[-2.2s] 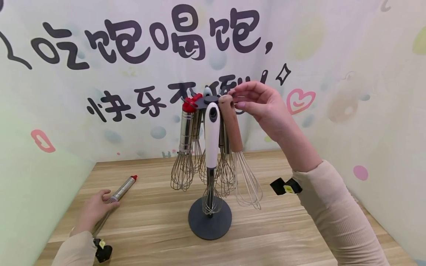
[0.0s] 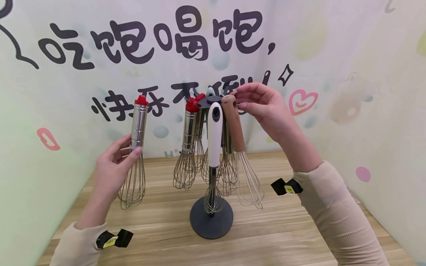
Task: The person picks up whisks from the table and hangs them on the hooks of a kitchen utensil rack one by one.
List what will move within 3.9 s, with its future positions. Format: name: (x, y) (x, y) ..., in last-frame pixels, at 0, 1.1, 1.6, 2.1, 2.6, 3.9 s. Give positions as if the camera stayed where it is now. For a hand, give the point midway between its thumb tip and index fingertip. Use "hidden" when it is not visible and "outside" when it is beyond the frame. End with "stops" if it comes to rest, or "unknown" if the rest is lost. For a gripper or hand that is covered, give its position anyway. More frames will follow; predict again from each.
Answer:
steel whisk with red cap: (136, 146) (166, 154) (169, 154) (169, 154) (173, 155) (192, 157)
left hand: (137, 141) (170, 151) (174, 150) (174, 151) (178, 152) (189, 155)

